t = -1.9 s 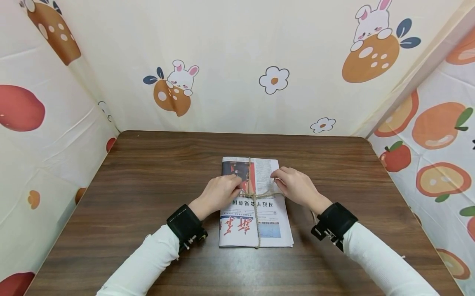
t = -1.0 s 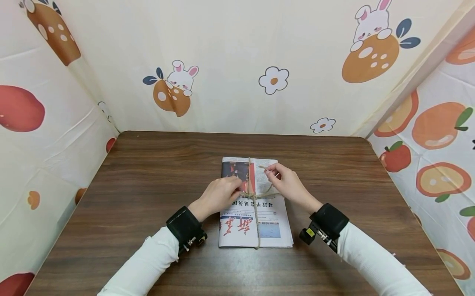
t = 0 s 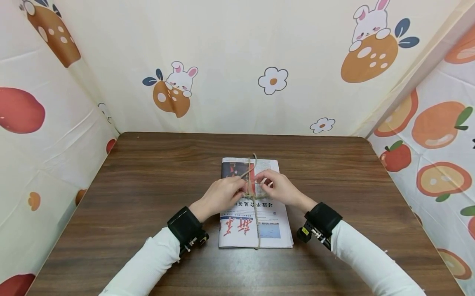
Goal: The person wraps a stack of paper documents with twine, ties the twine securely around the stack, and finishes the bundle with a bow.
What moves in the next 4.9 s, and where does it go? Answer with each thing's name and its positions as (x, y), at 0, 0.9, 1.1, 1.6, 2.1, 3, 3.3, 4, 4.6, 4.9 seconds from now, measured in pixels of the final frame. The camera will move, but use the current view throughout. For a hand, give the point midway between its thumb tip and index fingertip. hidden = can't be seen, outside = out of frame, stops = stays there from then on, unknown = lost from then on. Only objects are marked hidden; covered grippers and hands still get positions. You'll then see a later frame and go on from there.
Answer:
brown jute twine: (252, 192) (252, 193) (251, 193) (250, 193) (250, 193) (248, 194) (245, 193) (240, 193) stops
left hand: (243, 194) (249, 192) (249, 193) (238, 195) (246, 192) (233, 191) (226, 187) (207, 189) (212, 205) (219, 210)
right hand: (259, 183) (252, 194) (252, 196) (254, 194) (252, 193) (256, 191) (254, 191) (254, 189) (250, 190) (248, 190)

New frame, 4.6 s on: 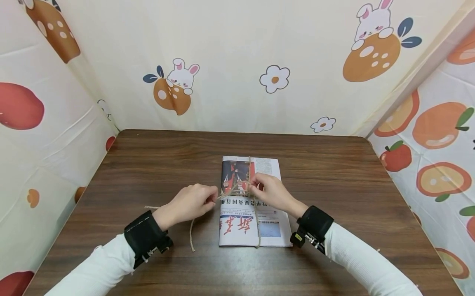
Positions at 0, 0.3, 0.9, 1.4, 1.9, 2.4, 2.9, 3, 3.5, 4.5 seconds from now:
left hand: (213, 204) (220, 209) (227, 189) (244, 186) (235, 184) (227, 185) (224, 185) (224, 185) (224, 187) (233, 192)
right hand: (251, 189) (249, 189) (249, 190) (249, 190) (246, 190) (234, 207) (218, 217) (219, 219) (229, 215) (244, 201)

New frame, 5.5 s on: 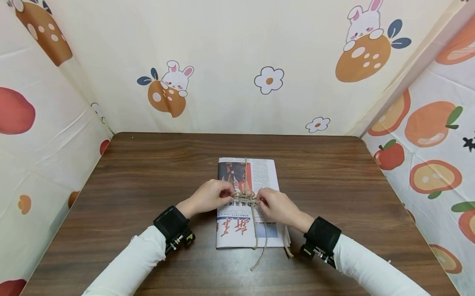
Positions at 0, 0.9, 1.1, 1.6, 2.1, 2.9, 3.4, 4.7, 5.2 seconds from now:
left hand: (233, 200) (241, 192) (243, 193) (248, 195) (249, 197) (249, 196) (249, 195) (238, 190) (230, 190)
right hand: (259, 204) (258, 203) (257, 201) (254, 198) (253, 196) (249, 205) (247, 209) (265, 190) (269, 187)

